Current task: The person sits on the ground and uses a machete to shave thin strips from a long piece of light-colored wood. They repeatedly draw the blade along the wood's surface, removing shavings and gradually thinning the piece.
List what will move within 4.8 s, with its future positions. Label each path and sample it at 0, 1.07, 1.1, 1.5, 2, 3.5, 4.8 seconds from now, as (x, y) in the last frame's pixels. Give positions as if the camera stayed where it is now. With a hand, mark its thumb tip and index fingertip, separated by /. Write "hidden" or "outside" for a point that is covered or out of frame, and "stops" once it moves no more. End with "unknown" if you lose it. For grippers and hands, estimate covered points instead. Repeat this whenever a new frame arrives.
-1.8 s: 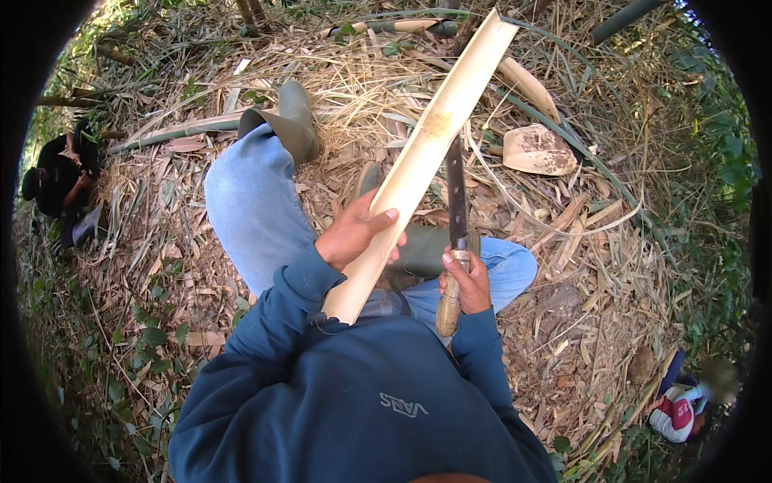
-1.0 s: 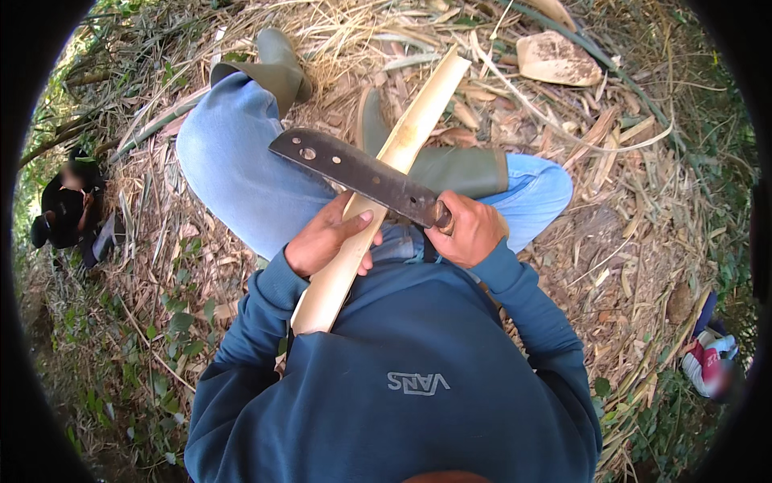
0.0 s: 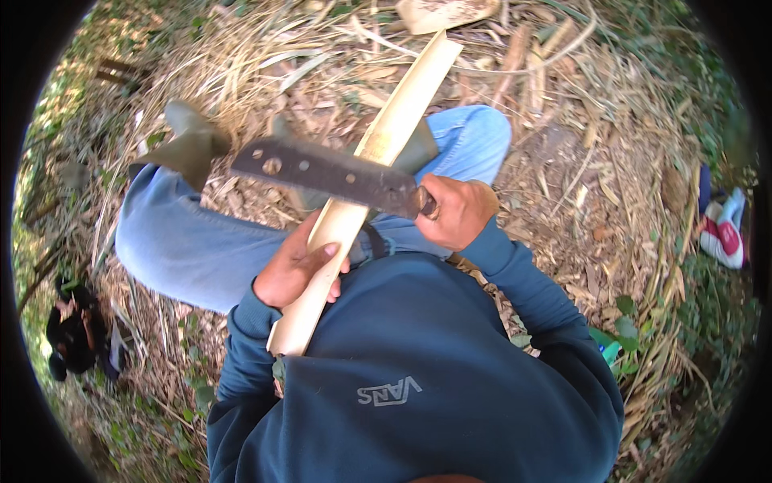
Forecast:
long split bamboo piece: (357, 197) (430, 225) (430, 227) (433, 228) (438, 224) (452, 203) (409, 196)
machete with wooden handle: (352, 180) (456, 182) (448, 190) (482, 176) (487, 173) (531, 143) (441, 159)
left hand: (338, 244)/(339, 211) (416, 251)/(418, 231) (415, 251)/(416, 232) (400, 264)/(408, 239) (401, 273)/(406, 241) (385, 277)/(391, 245) (381, 262)/(384, 207)
right hand: (419, 206)/(430, 196) (478, 240)/(486, 232) (476, 244)/(485, 236) (502, 229)/(509, 230) (517, 224)/(523, 228) (538, 195)/(545, 189) (467, 212)/(479, 211)

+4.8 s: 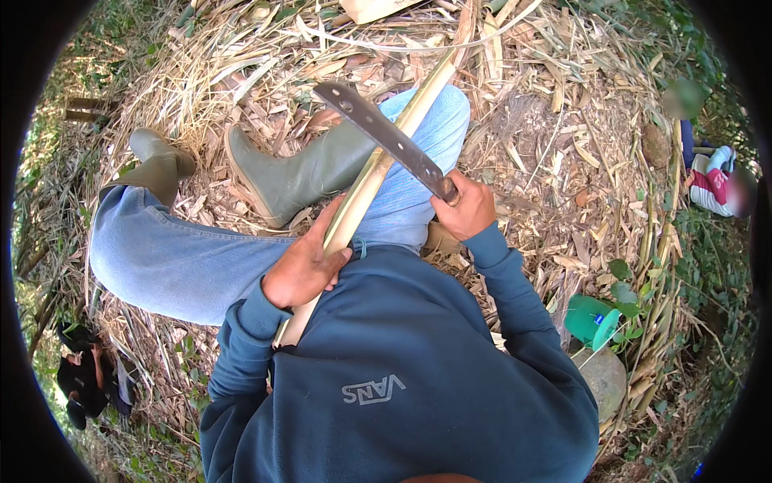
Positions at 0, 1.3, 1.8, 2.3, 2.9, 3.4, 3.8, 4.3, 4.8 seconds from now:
long split bamboo piece: (365, 187) (366, 194) (369, 200) (361, 207) (380, 193) (377, 196) (376, 189) (375, 188) (378, 196)
machete with wooden handle: (396, 144) (432, 101) (480, 71) (385, 192) (417, 159) (450, 118) (447, 112) (408, 145) (424, 154)
left hand: (346, 258)/(342, 202) (334, 278)/(332, 218) (338, 277)/(337, 218) (349, 259)/(343, 198) (348, 264)/(347, 204) (343, 267)/(344, 211) (344, 264)/(340, 208) (347, 261)/(340, 212) (353, 269)/(347, 217)
right hand: (431, 194)/(445, 192) (471, 149)/(478, 142) (486, 121)/(496, 123) (439, 223)/(451, 214) (467, 200)/(475, 196) (483, 170)/(488, 168) (488, 149)/(493, 143) (457, 195)/(463, 191) (474, 193)/(482, 190)

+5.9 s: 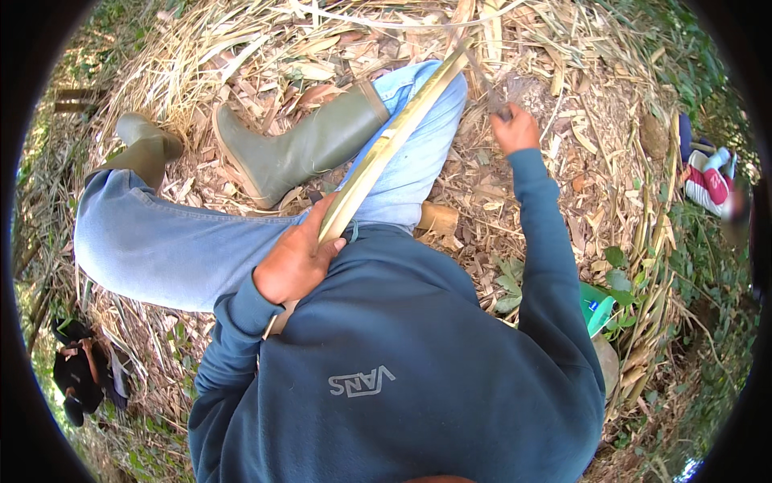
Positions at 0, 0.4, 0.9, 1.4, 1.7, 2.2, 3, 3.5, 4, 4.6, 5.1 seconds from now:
machete with wooden handle: (482, 80) (409, 121) (418, 141) (447, 108) (462, 92) (495, 90) (396, 149) (437, 101) (428, 114) (458, 79) (499, 72)
left hand: (339, 243)/(335, 195) (344, 236)/(335, 198) (350, 237)/(338, 190) (346, 238)/(338, 199) (345, 237)/(337, 197) (338, 239)/(330, 205) (348, 227)/(340, 196) (345, 227)/(337, 195) (343, 231)/(333, 199) (340, 231)/(334, 200) (348, 230)/(338, 195)
right hand: (492, 118)/(500, 118) (455, 181)/(466, 178) (469, 178)/(479, 174) (481, 158)/(489, 157) (490, 144)/(499, 146) (495, 119)/(501, 113) (449, 190)/(462, 189) (472, 168)/(479, 171) (475, 161)/(481, 159) (486, 129)/(491, 133) (502, 112)/(508, 111)

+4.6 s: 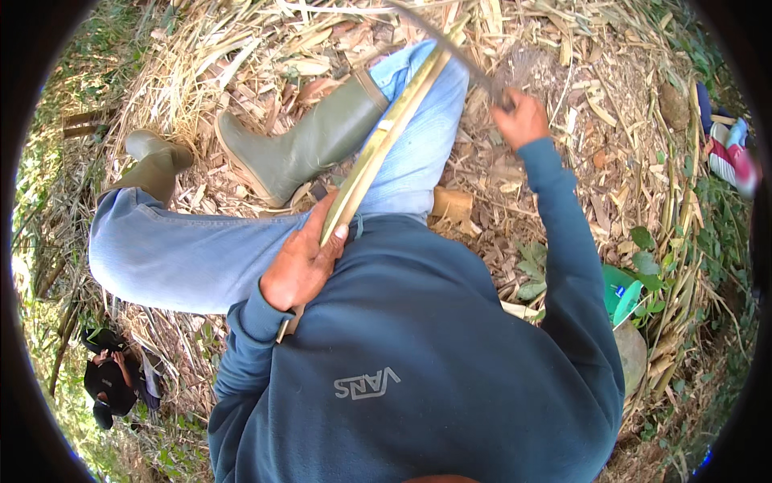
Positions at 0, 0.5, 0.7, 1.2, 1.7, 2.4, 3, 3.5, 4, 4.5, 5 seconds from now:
long split bamboo piece: (367, 164) (368, 166) (368, 168) (370, 169) (366, 171) (362, 181) (365, 169) (361, 185) (365, 174) (364, 188) (373, 172)
machete with wooden handle: (458, 56) (502, 45) (428, 99) (413, 130) (407, 134) (390, 160) (383, 173) (385, 166) (391, 151) (385, 161) (418, 129)
right hand: (494, 106)/(502, 110) (510, 86)/(517, 85) (479, 155)/(487, 149) (468, 171)/(477, 163) (452, 183)/(466, 178) (453, 194)/(471, 186) (445, 202)/(457, 189) (441, 198)/(459, 193) (452, 182)/(462, 167) (456, 185)/(470, 177) (475, 170)/(488, 166)

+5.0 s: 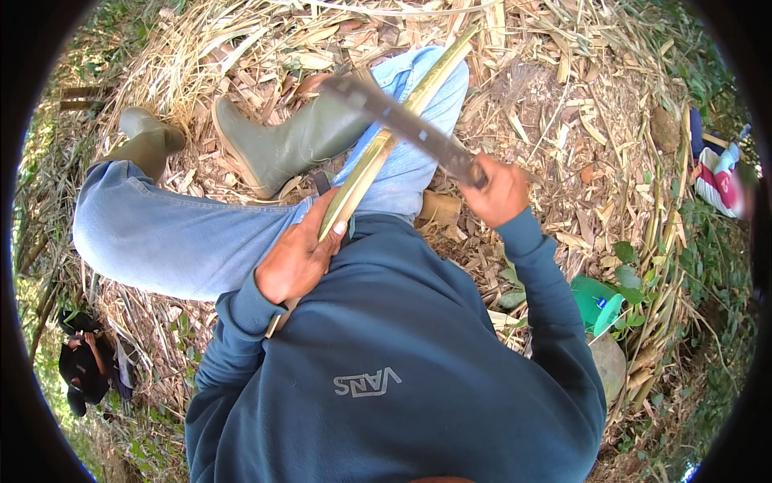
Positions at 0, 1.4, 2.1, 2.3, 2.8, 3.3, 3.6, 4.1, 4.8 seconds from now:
long split bamboo piece: (367, 167) (363, 167) (345, 173) (346, 173) (365, 164) (370, 169) (362, 164) (366, 169) (375, 159)
machete with wooden handle: (413, 129) hidden (369, 143) (372, 145) (397, 131) (384, 134) (383, 144) (394, 152) (426, 125)
left hand: (343, 224)/(338, 195) (334, 219)/(336, 194) (316, 200)/(333, 204) (324, 208)/(333, 213) (336, 188)/(351, 191) (361, 232)/(347, 164) (346, 222)/(359, 194) (356, 224)/(345, 192) (356, 227)/(350, 195)
right hand: (466, 173)/(478, 170) (500, 99)/(507, 99) (429, 184)/(437, 171) (427, 189)/(437, 178) (445, 189)/(454, 180) (433, 192)/(442, 179) (437, 194)/(449, 185) (455, 199)/(466, 189) (477, 171)/(489, 169)

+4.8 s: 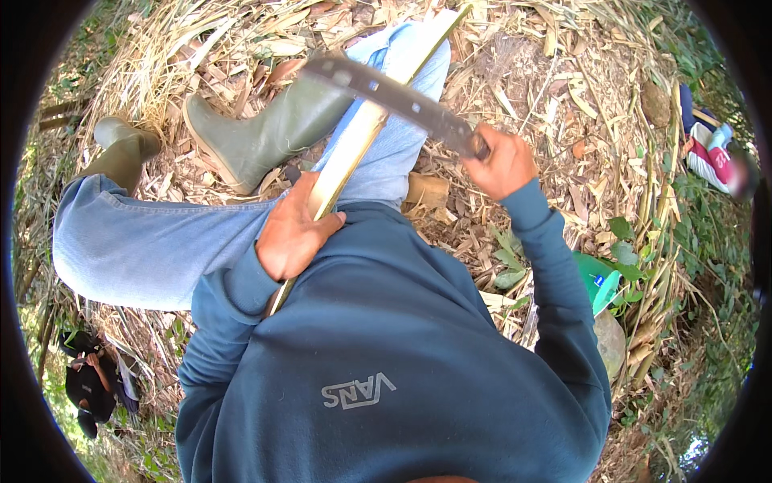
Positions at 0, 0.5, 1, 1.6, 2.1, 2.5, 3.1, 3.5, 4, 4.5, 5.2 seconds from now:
long split bamboo piece: (355, 144) (352, 145) (352, 153) (357, 148) (362, 143) (360, 148) (363, 146) (363, 145) (362, 146) (366, 145) (351, 160)
machete with wooden handle: (408, 105) (407, 101) (441, 61) (459, 51) (490, 59) (394, 127) (419, 114) (464, 59) (472, 51) (504, 39) (425, 122)
left hand: (339, 217)/(331, 184) (336, 218)/(331, 179) (334, 228)/(330, 192) (334, 229)/(329, 200) (345, 214)/(335, 192) (344, 215)/(331, 189) (344, 218)/(327, 189) (343, 216)/(327, 188) (340, 216)/(327, 185) (343, 219)/(331, 191) (351, 219)/(333, 192)
right hand: (465, 151)/(478, 148) (466, 145)/(474, 137) (481, 116)/(491, 113) (492, 99)/(506, 105) (495, 118)/(499, 120) (454, 176)/(465, 167) (473, 160)/(482, 158) (494, 117)/(500, 119) (499, 98)/(510, 105) (512, 86)/(518, 92) (472, 175)/(481, 174)

